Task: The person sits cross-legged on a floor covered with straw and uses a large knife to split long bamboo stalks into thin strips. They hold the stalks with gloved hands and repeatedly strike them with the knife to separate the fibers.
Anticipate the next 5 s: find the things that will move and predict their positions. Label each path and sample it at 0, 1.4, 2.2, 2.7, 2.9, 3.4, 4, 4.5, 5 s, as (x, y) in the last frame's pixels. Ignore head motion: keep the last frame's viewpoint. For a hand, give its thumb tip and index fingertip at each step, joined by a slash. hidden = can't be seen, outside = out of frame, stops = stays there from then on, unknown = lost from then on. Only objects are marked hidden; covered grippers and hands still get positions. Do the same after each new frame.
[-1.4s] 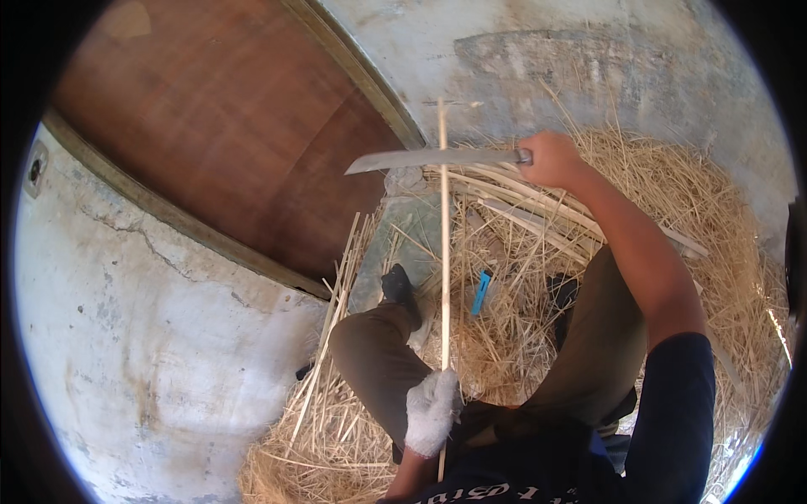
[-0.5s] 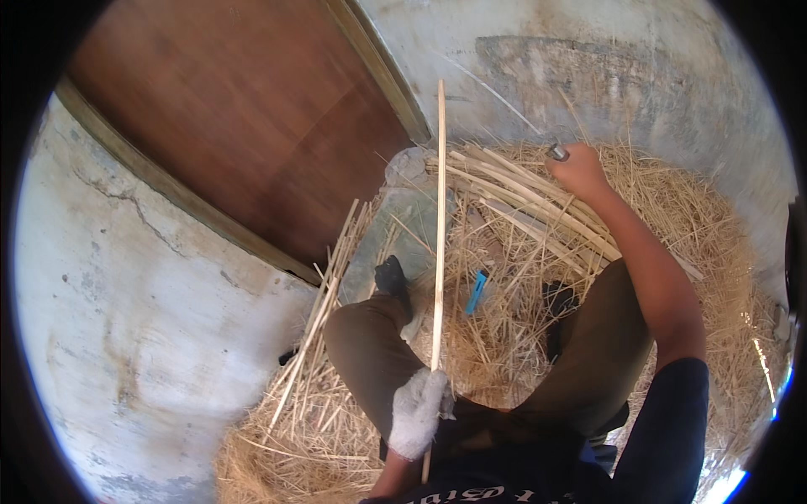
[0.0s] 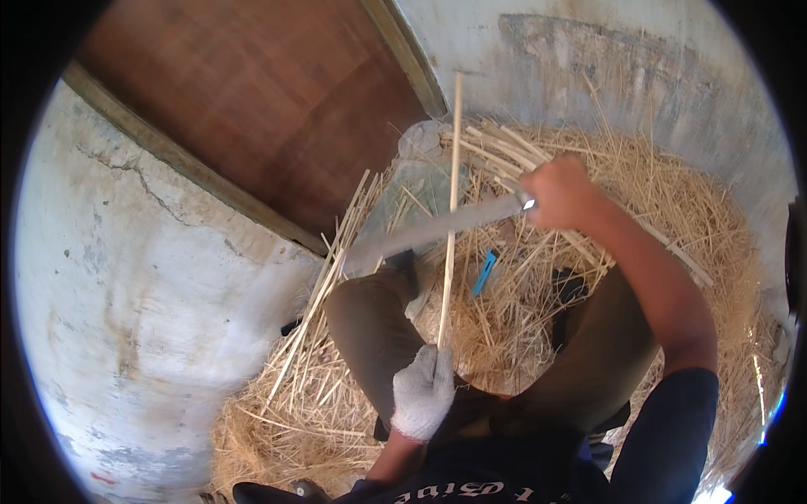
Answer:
large knife with wooden handle: (460, 219) (534, 99) (567, 251) (559, 257) (549, 260) stops
long thin bamboo strip: (450, 258) (310, 258) (299, 166) (348, 197) (374, 199) (384, 198) (395, 200) (385, 208) (387, 210)
left hand: (444, 350)/(442, 364) (322, 314)/(344, 289) (300, 160)/(327, 184) (390, 209)/(386, 235) (411, 213)/(405, 235) (422, 211)/(423, 226) (434, 224)/(428, 247) (419, 221)/(421, 238) (426, 224)/(425, 247)
right hand: (539, 199)/(542, 193) (550, 174)/(552, 171) (548, 276)/(546, 279) (542, 285)/(538, 286) (537, 291)/(533, 293) (535, 299)/(532, 305) stops

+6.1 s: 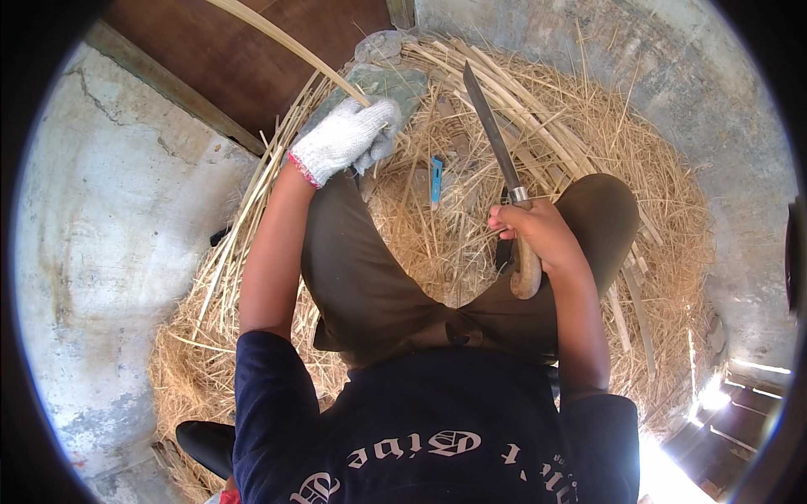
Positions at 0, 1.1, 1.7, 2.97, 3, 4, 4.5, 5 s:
large knife with wooden handle: (509, 170) (501, 170) (463, 177) (424, 178) (425, 174) (440, 180) (450, 176) (444, 193)
long thin bamboo strip: (347, 87) (334, 85) (364, 76) (325, 32) (325, 33) (402, 110) (395, 97) (403, 92)
blue utility cutter: (436, 180) (480, 199) (483, 211) stops
left hand: (395, 110)/(386, 137) (393, 108)/(386, 131) (401, 95)/(412, 97) (342, 12)/(383, 37) (341, 11)/(383, 37) (349, 1)/(376, 25) outside/(398, 34) outside/(417, 32)
right hand: (495, 210)/(491, 219) (487, 211)/(487, 219) (431, 210)/(435, 220) (419, 242)/(422, 257) (419, 242)/(422, 257) (425, 246)/(435, 260) (428, 243)/(436, 253) (429, 252)/(441, 260)

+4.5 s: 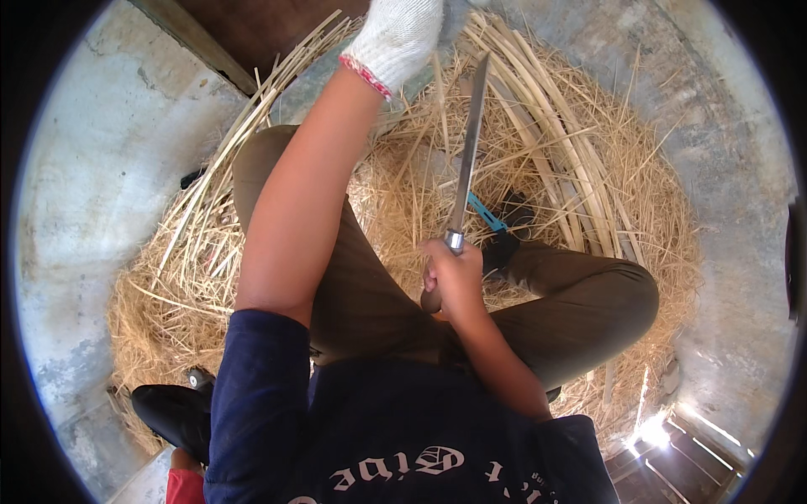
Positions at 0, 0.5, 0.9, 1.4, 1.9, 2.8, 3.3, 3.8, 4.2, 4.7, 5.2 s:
large knife with wooden handle: (465, 174) (454, 190) (460, 193) (474, 188) (460, 194) (456, 195) (476, 191) (492, 193) (486, 191) (463, 190) (442, 199)
long thin bamboo strip: (438, 73) (450, 70) (455, 73) (460, 76) (460, 91) (452, 125) (451, 99) (434, 131) (431, 123) (427, 98) (419, 98)
left hand: outside outside/(494, 2) outside/(504, 0) outside outside outside outside outside/(492, 10) outside outside outside
right hand: (423, 243)/(430, 256) (422, 252)/(434, 265) (426, 256)/(433, 269) (428, 254)/(436, 268) (423, 260)/(436, 274) (418, 263)/(429, 278) (428, 256)/(440, 269) (433, 253)/(445, 269) (428, 255)/(438, 274) (420, 261)/(433, 275) (412, 266)/(426, 280)

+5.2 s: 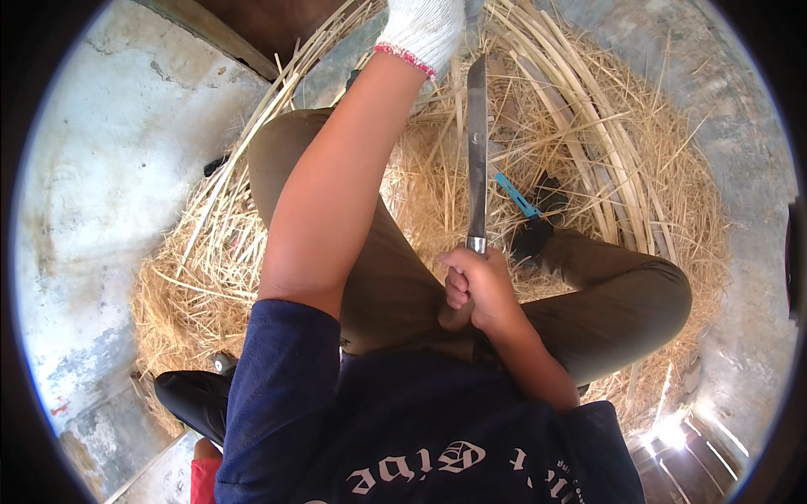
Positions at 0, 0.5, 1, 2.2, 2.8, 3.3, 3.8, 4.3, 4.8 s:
large knife with wooden handle: (478, 183) (511, 170) (513, 161) (468, 171) (491, 174) (497, 161) (511, 169) (500, 165) (470, 178)
long thin bamboo strip: (455, 76) (455, 73) (457, 74) (449, 82) (448, 76) (441, 102) (463, 115) (455, 100) (450, 103)
right hand: (446, 252)/(460, 267) (458, 241)/(471, 261) (455, 240)/(462, 257) (448, 246)/(457, 258) (460, 240)/(470, 253) (461, 237)/(473, 250) (469, 237)/(484, 252) (461, 243)/(471, 259) (455, 245)/(466, 255)

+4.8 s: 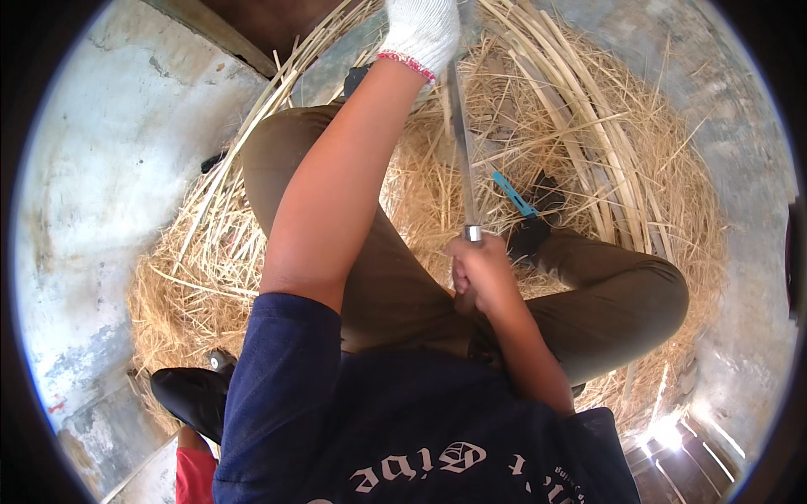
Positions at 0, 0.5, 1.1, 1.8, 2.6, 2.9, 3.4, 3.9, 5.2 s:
large knife with wooden handle: (465, 176) (473, 175) (461, 177) (470, 162) (472, 139) (486, 208) (512, 184) (484, 164) (467, 171)
long thin bamboo strip: (445, 101) (447, 88) (446, 84) (460, 55) (327, 2) outside (414, 27) (481, 93) (459, 103)
left hand: outside outside outside outside (120, 24)/(210, 2) (115, 31)/(200, 8) outside outside outside
right hand: (450, 244)/(462, 254) (450, 243)/(460, 260) (446, 235)/(454, 248) (460, 217)/(464, 234) (458, 208)/(460, 225) (465, 216)/(466, 229) (472, 203)/(477, 216) (445, 217)/(456, 230) (450, 233)/(458, 244)

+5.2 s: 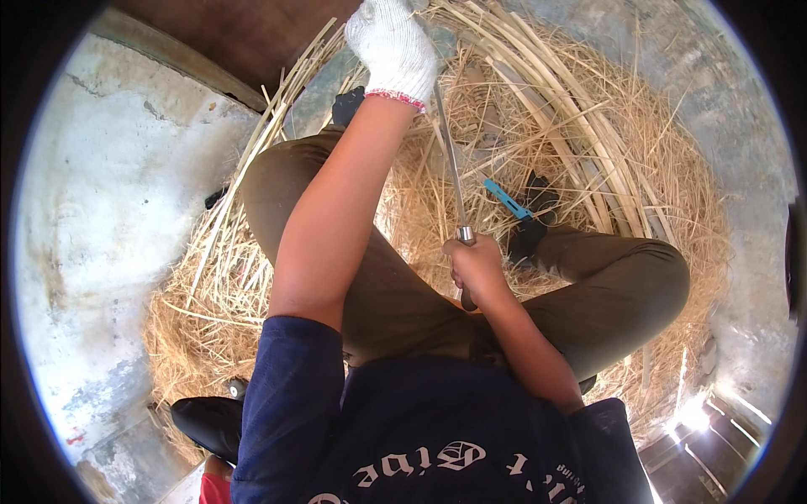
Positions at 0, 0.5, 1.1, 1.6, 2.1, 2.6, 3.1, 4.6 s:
large knife with wooden handle: (455, 183) (471, 164) (454, 177) (460, 170) (451, 184) (460, 187) (464, 180) (463, 163)
long thin bamboo strip: (432, 120) (430, 118) (426, 113) (421, 118) (426, 114) (419, 83) (432, 72) (441, 105)
left hand: outside/(396, 3) outside/(399, 3) outside/(387, 5) outside/(394, 3) outside/(378, 10) outside/(395, 3) outside/(395, 5) outside/(412, 12)

